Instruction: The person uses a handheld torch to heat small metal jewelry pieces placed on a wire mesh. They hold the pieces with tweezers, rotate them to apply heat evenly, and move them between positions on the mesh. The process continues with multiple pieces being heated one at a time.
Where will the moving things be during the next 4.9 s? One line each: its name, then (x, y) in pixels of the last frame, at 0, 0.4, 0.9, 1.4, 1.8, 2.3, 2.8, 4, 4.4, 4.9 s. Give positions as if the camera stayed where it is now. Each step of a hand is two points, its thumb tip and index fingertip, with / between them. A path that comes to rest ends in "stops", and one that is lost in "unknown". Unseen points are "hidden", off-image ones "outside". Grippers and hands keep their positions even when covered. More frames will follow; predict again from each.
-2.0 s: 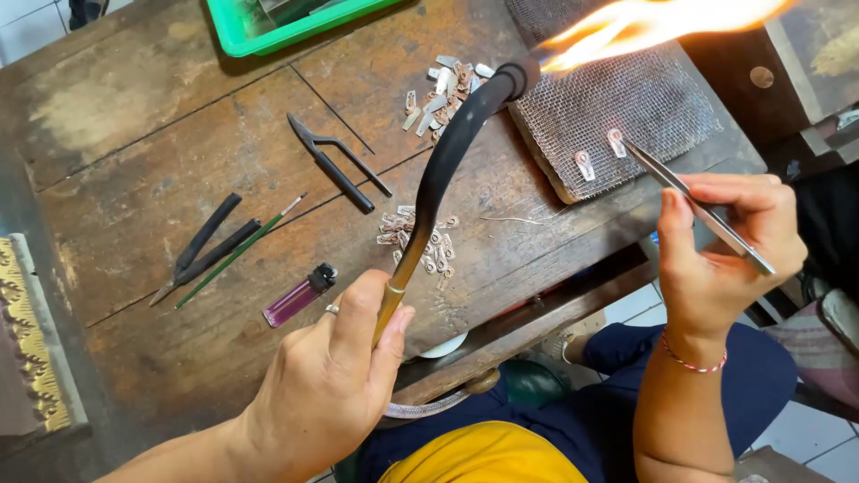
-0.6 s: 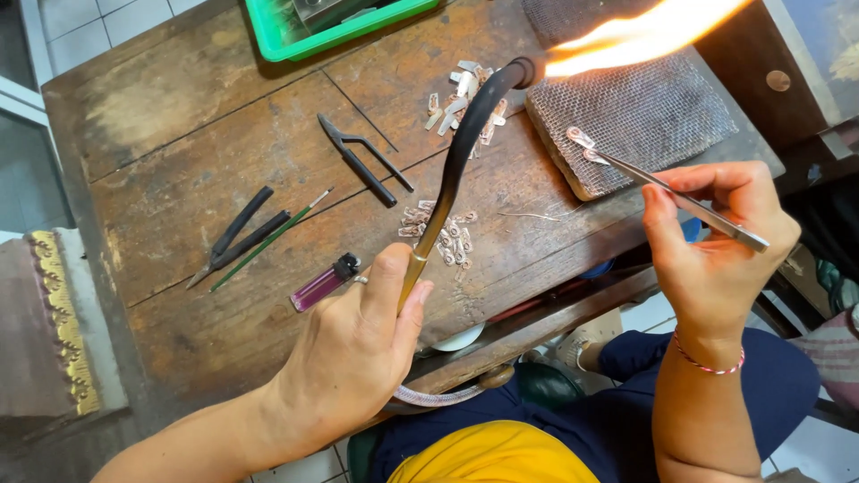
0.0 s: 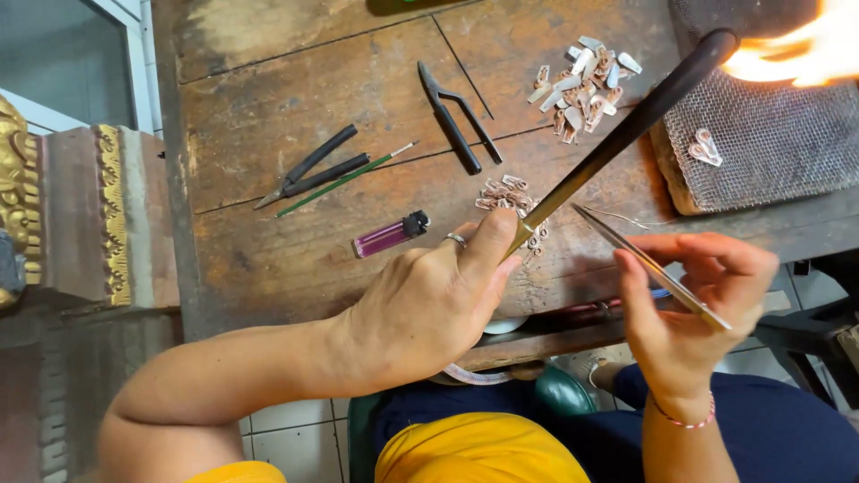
brass gas torch with curved black neck: (564, 190) (567, 186) (569, 183) (549, 190) (549, 185) (620, 188) (624, 185) (615, 191) (611, 189) (622, 188)
metal tweezers: (652, 267) (642, 253) (622, 250) outside outside (633, 312) (623, 311) (799, 263) (618, 292) (675, 279)
small tapered coppery jewelry piece: hidden hidden hidden (781, 168) (745, 166) stops
left hand: (515, 265)/(509, 227) (515, 261)/(511, 223) (513, 265)/(508, 224) (503, 268)/(500, 226) (507, 268)/(509, 223) (556, 262)/(559, 217) (547, 261)/(556, 219) (550, 265)/(556, 219) (536, 261)/(550, 220) (546, 265)/(558, 217)
right hand: (624, 253)/(693, 248) (620, 231)/(669, 231) (602, 231)/(640, 226) outside outside (603, 297)/(654, 299) (589, 295)/(636, 294) (771, 239)/(855, 257) (580, 282)/(624, 277) (648, 260)/(702, 270)

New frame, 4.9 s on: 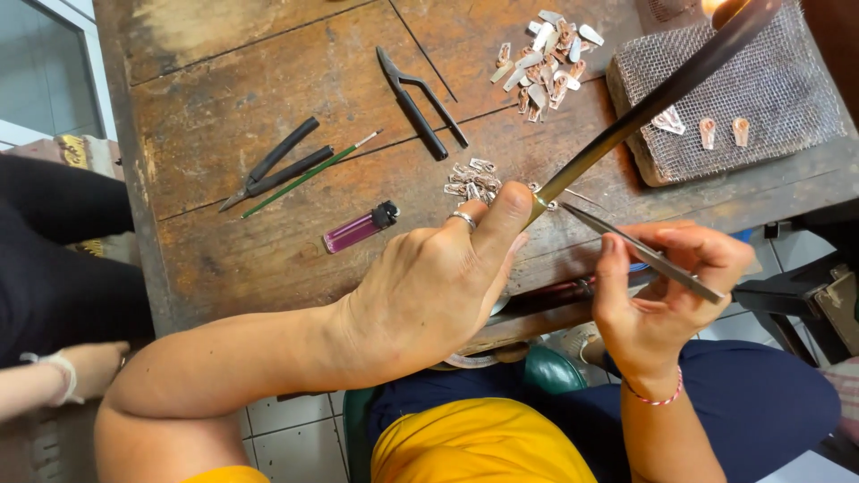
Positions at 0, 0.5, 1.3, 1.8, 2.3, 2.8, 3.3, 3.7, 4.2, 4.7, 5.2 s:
brass gas torch with curved black neck: (580, 164) (575, 169) (560, 162) (557, 153) (558, 151) (561, 145) (567, 145) (564, 149) (568, 161) (568, 164) (536, 149)
metal tweezers: (642, 252) (611, 259) outside outside (792, 134) (823, 122) (781, 140) (716, 154) (708, 209) (687, 225) (784, 227)
small tapered silver jewelry piece: (672, 117) (672, 117) (672, 117) (672, 117) (676, 113) (678, 124) (670, 125) (687, 129) (706, 133) stops
small silver filigree piece: (549, 204) (554, 205) (759, 141) (807, 129) hidden hidden hidden hidden hidden hidden hidden
left hand: (513, 247)/(519, 198) (510, 246)/(521, 195) (509, 250)/(510, 195) (517, 240)/(518, 188) (520, 238)/(514, 181) (519, 233)/(510, 188) (521, 235)/(513, 189) (517, 234)/(509, 191) (516, 242)/(514, 197) (519, 243)/(517, 199) (498, 240)/(501, 188)
right hand: (615, 235)/(666, 241) (590, 246)/(628, 241) outside (853, 116)/outside (762, 114)/(823, 118) (776, 98)/(854, 99) (749, 119)/(805, 125) (669, 139)/(723, 125) (670, 207)/(723, 192) (650, 221)/(683, 212) (765, 213)/(791, 240)

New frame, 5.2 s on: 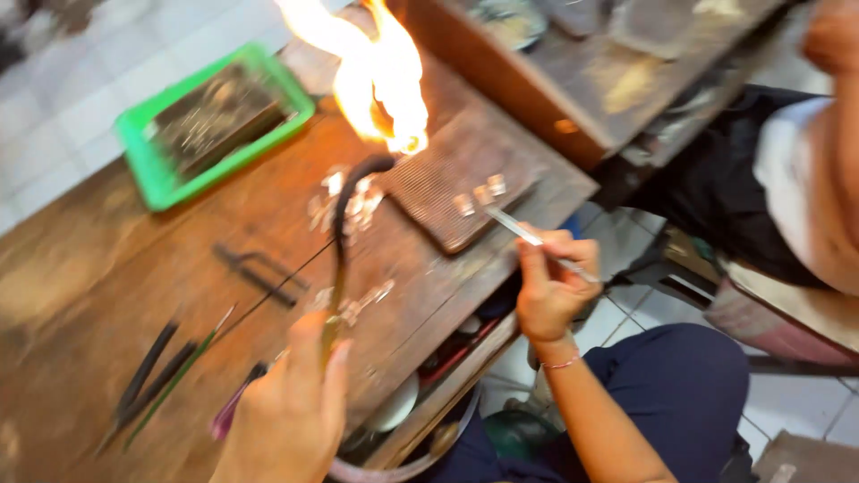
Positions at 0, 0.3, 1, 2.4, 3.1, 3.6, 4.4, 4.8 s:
brass gas torch with curved black neck: (338, 275) (324, 275) (332, 271) (315, 271) (320, 271) (318, 293) (359, 312) (376, 310)
metal tweezers: (541, 244) (553, 245) (566, 250) (493, 141) (490, 152) (559, 219) (568, 233) (573, 240)
thin solder wire: hidden hidden hidden (437, 160) (443, 155) hidden hidden (532, 206)
left hand: (345, 353)/(324, 315) (336, 342)/(320, 313) (347, 350)/(326, 316) (331, 347)/(304, 311) (337, 344)/(309, 310) (334, 363)/(309, 328) (361, 388)/(341, 350) (373, 391)/(355, 348)
right hand: (526, 239)/(549, 251) (536, 244)/(554, 252) (554, 247)/(575, 255) (481, 143)/(477, 143) (488, 145)/(478, 155) (543, 210)/(560, 215) (559, 228)/(578, 234) (560, 235)/(579, 241)

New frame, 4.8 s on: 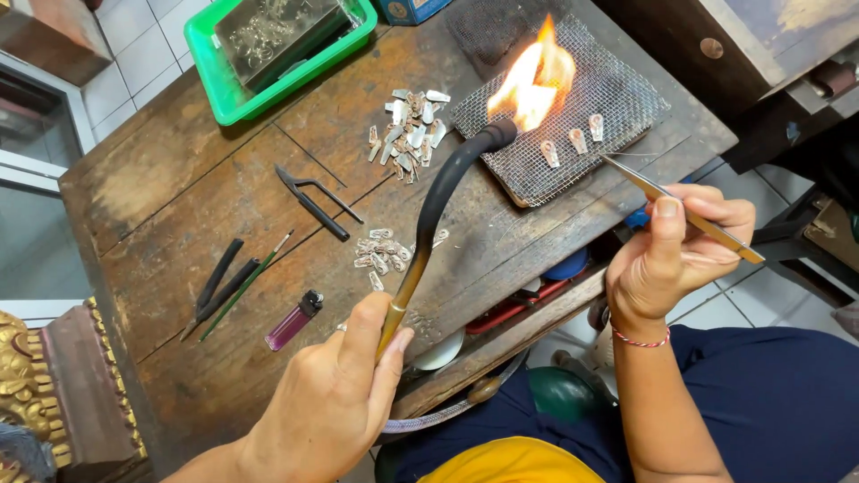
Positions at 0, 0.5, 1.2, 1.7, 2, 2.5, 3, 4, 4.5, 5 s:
brass gas torch with curved black neck: (419, 262) (426, 259) (447, 258) (447, 251) (448, 249) (450, 252) (455, 239) (415, 231) (439, 238) (437, 242)
left hand: (405, 347)/(392, 300) (408, 342)/(396, 295) (409, 342)/(403, 307) (406, 336)/(398, 305) (407, 334)/(399, 300) (411, 332)/(405, 302) (416, 326)/(409, 294) (397, 313)/(384, 271) (412, 319)/(401, 279) (412, 317)/(402, 281)
right hand: (667, 200)/(692, 211) (684, 200)/(703, 209) (685, 199)/(704, 208) (687, 200)/(707, 208) (685, 201)/(707, 210) (688, 198)/(706, 207) (687, 197)/(706, 206) (672, 190)/(697, 201) stops

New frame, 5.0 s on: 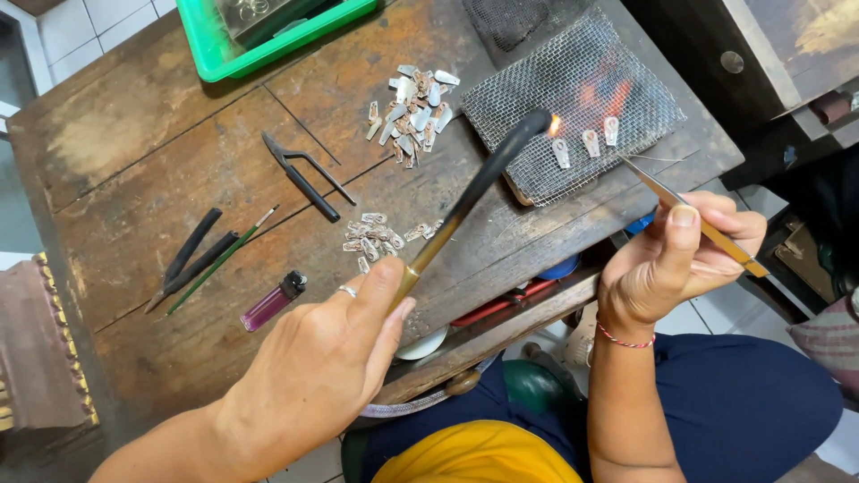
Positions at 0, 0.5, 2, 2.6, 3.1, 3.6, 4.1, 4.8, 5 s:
brass gas torch with curved black neck: (440, 236) (462, 253) (446, 248) (435, 244) (467, 270) (446, 242) (469, 268) (463, 260) (474, 272)
left hand: (407, 312)/(400, 274) (414, 332)/(412, 301) (404, 333)/(396, 301) (399, 325)/(389, 289) (415, 349)/(412, 304) (406, 326)/(398, 288) (420, 351)/(415, 307) (417, 344)/(410, 306) (424, 353)/(420, 309)

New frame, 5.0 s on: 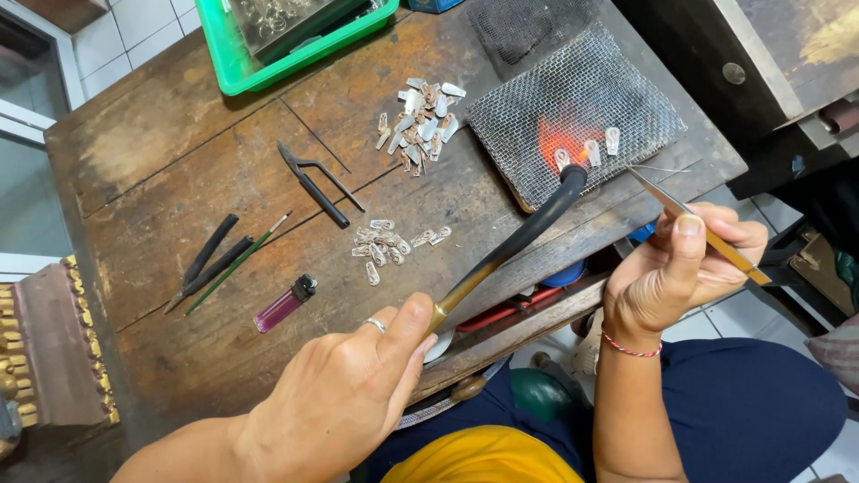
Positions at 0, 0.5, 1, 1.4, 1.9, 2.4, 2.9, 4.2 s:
brass gas torch with curved black neck: (478, 274) (465, 253) (461, 254) (477, 269) (469, 262) (472, 261) (437, 250) (457, 239)
metal tweezers: (698, 225) (695, 227) (677, 230) (677, 226) (677, 226) (669, 226) (694, 224) (693, 225)
thin solder wire: (658, 168) (655, 170) (631, 174) (630, 170) (631, 170) (623, 172) (661, 169) (657, 170)
left hand: (429, 352)/(425, 309) (422, 333)/(416, 302) (420, 334)/(413, 303) (429, 347)/(422, 310) (424, 343)/(419, 301) (424, 343)/(422, 303) (411, 329)/(400, 283) (420, 323)/(412, 289)
right hand: (694, 219)/(711, 232) (690, 219)/(707, 233) (669, 221)/(690, 235) (668, 220)/(691, 233) (667, 219)/(691, 232) (658, 215)/(680, 229) (693, 220)/(708, 234) (691, 218)/(707, 231)

